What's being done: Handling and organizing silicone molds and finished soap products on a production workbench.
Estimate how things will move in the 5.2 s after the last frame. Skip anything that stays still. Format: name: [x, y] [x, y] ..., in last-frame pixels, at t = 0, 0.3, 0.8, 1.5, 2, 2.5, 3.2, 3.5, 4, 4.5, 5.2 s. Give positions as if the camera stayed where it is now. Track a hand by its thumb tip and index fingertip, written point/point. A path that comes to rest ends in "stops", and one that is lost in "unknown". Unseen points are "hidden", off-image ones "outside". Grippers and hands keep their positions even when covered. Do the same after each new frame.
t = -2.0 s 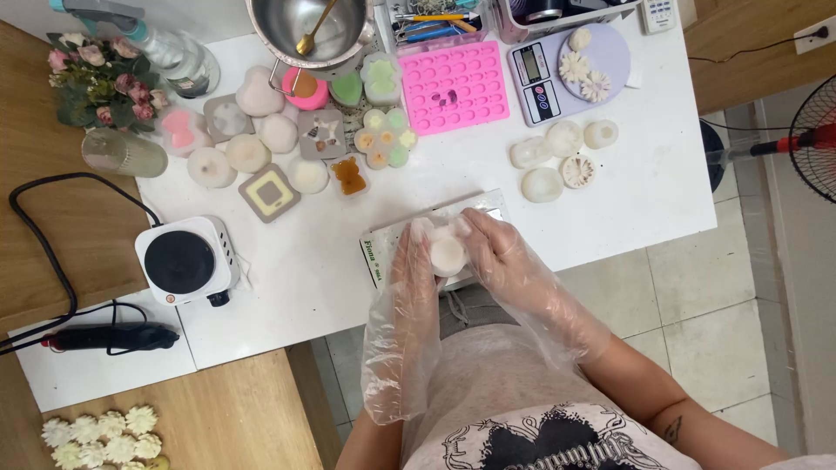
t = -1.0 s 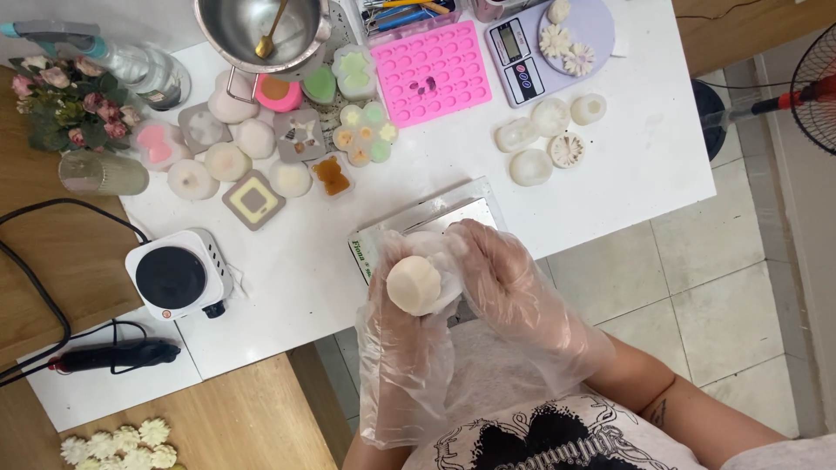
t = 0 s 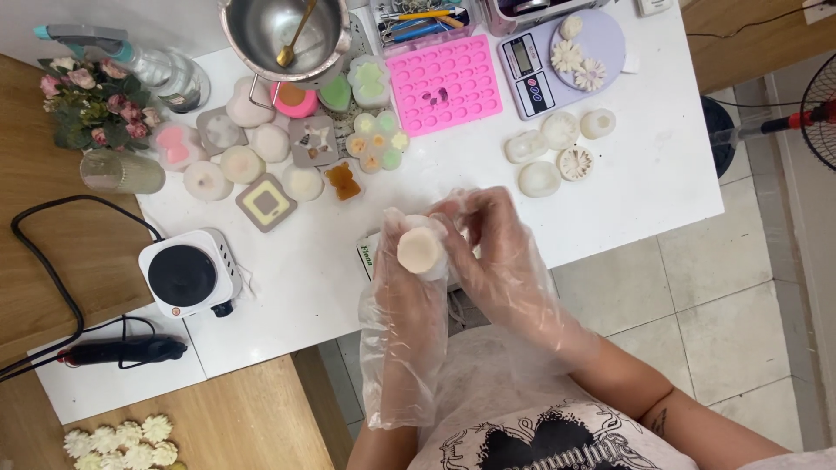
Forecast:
white rose-shaped soap: [419, 249] [434, 241] [455, 263] [454, 251] [502, 236] [524, 230] [637, 167] [643, 111] [597, 36] [597, 37] [580, 33]
small translucent round silicone mold: [421, 235] [412, 233] [413, 251] [414, 245] [372, 248] [411, 248] [493, 248] [497, 243] [486, 241] [491, 235] [460, 207]
left hand: [382, 220]/[429, 204] [411, 253]/[403, 226] [408, 247]/[413, 234] [415, 247]/[400, 236] [367, 239]/[373, 236] [381, 238]/[406, 240] [493, 255]/[482, 235] [498, 250]/[484, 237] [483, 246]/[467, 239] [487, 243]/[475, 233] [434, 214]/[440, 192]
right hand: [438, 222]/[459, 209] [446, 278]/[437, 209] [453, 296]/[448, 238] [456, 283]/[445, 226] [516, 261]/[483, 230] [521, 262]/[521, 211] [625, 176]/[650, 154] [636, 120]/[659, 97] [598, 48]/[620, 9] [599, 47]/[625, 19] [511, 193]/[505, 142]

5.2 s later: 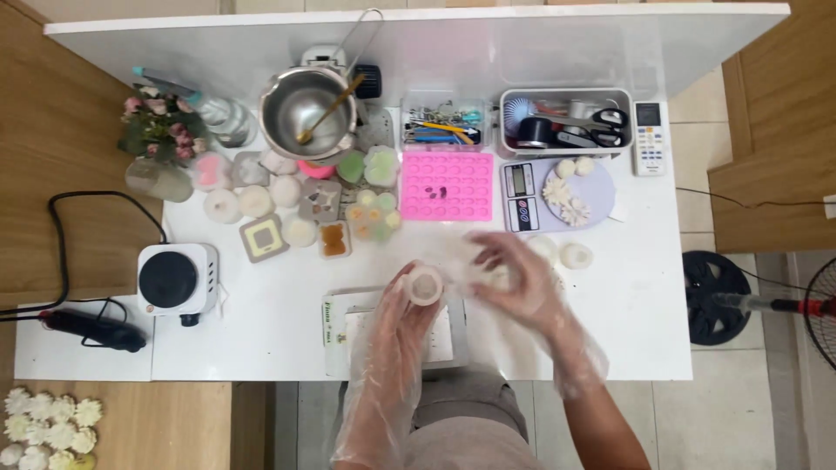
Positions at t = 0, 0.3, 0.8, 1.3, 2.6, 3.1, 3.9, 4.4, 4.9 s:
small translucent round silicone mold: [423, 285] [382, 282] [538, 291] [581, 286] [599, 261] stops
left hand: [397, 284]/[413, 265] [358, 279]/[386, 267] [304, 284]/[326, 275] [306, 289]/[319, 278] [421, 321]/[419, 325] [319, 177]/[304, 145] [324, 175]/[298, 142] [301, 171]/[279, 151] [303, 171]/[279, 151]
right hand: [470, 285]/[475, 239] [377, 307]/[384, 257] [524, 292]/[556, 287] [567, 290]/[595, 280] [455, 203]/[419, 198] [578, 264]/[554, 259] [575, 253]/[554, 252] [574, 250]/[551, 242] [584, 254]/[557, 254]

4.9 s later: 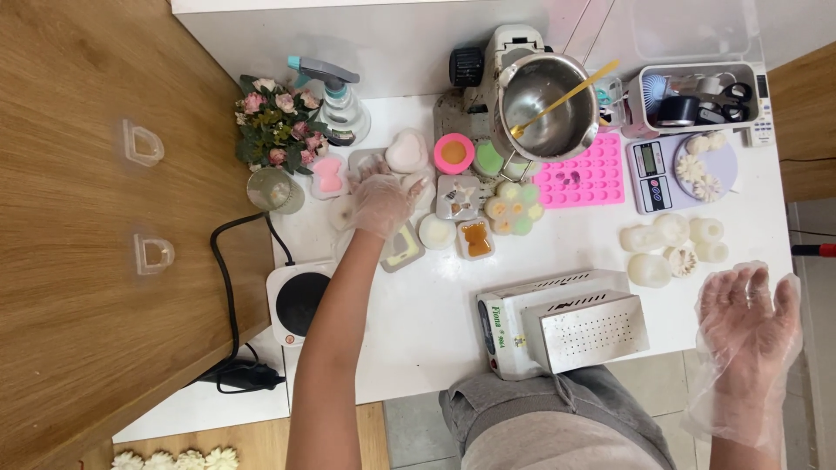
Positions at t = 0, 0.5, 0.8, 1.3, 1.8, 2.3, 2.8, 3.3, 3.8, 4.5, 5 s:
gray square silicone mold with round cavity: [367, 164] [368, 155] [369, 150] [369, 156] [367, 151] [597, 350] [681, 398] [714, 419] [684, 401] [685, 386] [707, 411]
round white soap with dried petals: [368, 166] hidden hidden hidden hidden [543, 312] [585, 339] [603, 347] [605, 344] [595, 324] [617, 355]
left hand: [416, 177]/[380, 151] [376, 145]/[377, 143] [373, 147]/[376, 137] [369, 149]/[370, 140] [372, 146]/[349, 147] [581, 327]/[572, 320] [631, 357]/[620, 354] [627, 372]/[616, 343] [590, 382]/[617, 347] [620, 405]/[607, 349] [621, 417]/[654, 365]
right hand: [790, 285]/[759, 284] [795, 302]/[770, 300] [798, 315]/[775, 314] [788, 307]/[771, 311] [788, 303]/[767, 308] [622, 337]/[594, 310] [684, 358]/[663, 359] [745, 364]/[722, 390] [725, 353]/[680, 323] [731, 367]/[678, 348] [683, 386]/[722, 347]

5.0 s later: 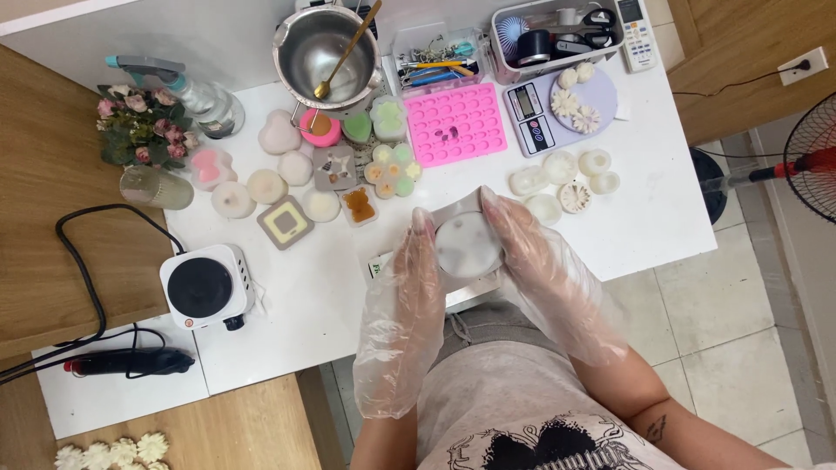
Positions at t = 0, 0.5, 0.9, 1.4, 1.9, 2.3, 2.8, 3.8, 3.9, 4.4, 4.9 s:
gray square silicone mold with round cavity: [464, 242] [465, 238] [463, 235] [457, 231] [452, 216] [441, 202] [446, 219] [466, 246] [479, 243] [460, 236] [465, 231]
round white soap with dried petals: [468, 245] [469, 243] [468, 239] [464, 234] [459, 222] [448, 218] [422, 231] [457, 239] [476, 237] [661, 225] [645, 129]
left hand: [420, 275]/[416, 215] [434, 252]/[419, 211] [417, 217]/[456, 235] [423, 223]/[431, 210] [424, 262]/[408, 202] [401, 193]/[437, 186] [409, 222]/[427, 214] [433, 216]/[435, 206] [434, 210]/[443, 210] [448, 208]/[432, 215] [451, 210]/[449, 217]
right hand: [504, 249]/[486, 191] [477, 264]/[483, 186] [487, 193]/[460, 211] [478, 185]/[463, 228] [475, 176]/[454, 194] [454, 222]/[458, 177] [425, 278]/[422, 204] [467, 280]/[458, 193] [483, 277]/[484, 188] [631, 238]/[682, 195] [631, 149]/[663, 100]

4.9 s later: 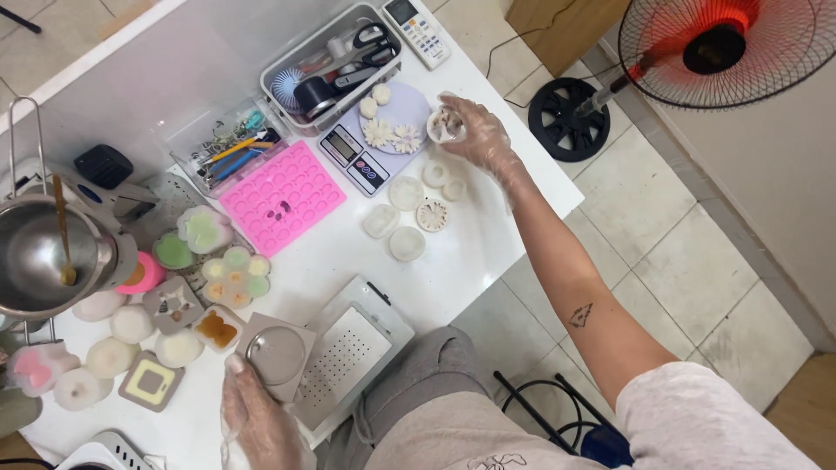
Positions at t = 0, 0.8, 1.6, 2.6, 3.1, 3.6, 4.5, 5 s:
gray square silicone mold with round cavity: [276, 355] [289, 351] [337, 333] [470, 146] [464, 155] [461, 152] [455, 145] [455, 145]
round white soap with dried petals: [447, 125] [412, 99] [408, 111] [408, 111] [408, 111] [420, 124] [427, 108] [341, 154]
left hand: [231, 359]/[262, 343] [251, 354]/[266, 349] [307, 334]/[323, 337] [308, 362]/[329, 356] [302, 362]/[321, 357] [283, 371]/[303, 360] [225, 417]/[241, 405] [225, 409]/[244, 397]
right hand: [442, 152]/[442, 95] [423, 123]/[406, 71] [408, 184]/[397, 159] [479, 145]/[485, 135] [472, 147]/[485, 131] [426, 140]/[423, 122] [411, 119]/[424, 88] [327, 153]/[327, 137]

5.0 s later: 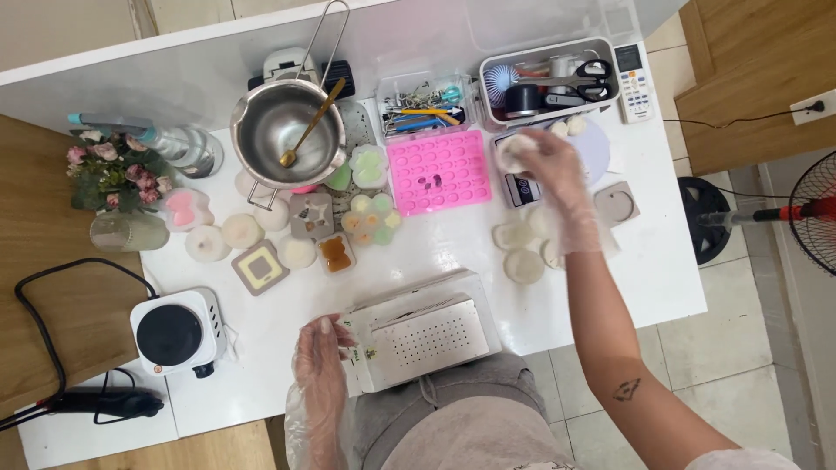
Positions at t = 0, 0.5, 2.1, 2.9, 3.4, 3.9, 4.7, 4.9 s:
round white soap with dried petals: [515, 153] [405, 155] [420, 146] stops
left hand: [326, 322]/[337, 319] [299, 323]/[315, 322] [293, 346]/[306, 338] [178, 217]/[159, 218] [360, 302]/[362, 293] [456, 386]/[452, 392] [471, 399]/[458, 395] [505, 398]/[486, 396]
right hand: [518, 148]/[520, 133] [401, 148]/[402, 140] [491, 190]/[492, 194] [584, 215]/[578, 214] [477, 238]/[505, 216] [481, 236]/[443, 238] [485, 246]/[507, 225] [549, 208]/[587, 169]

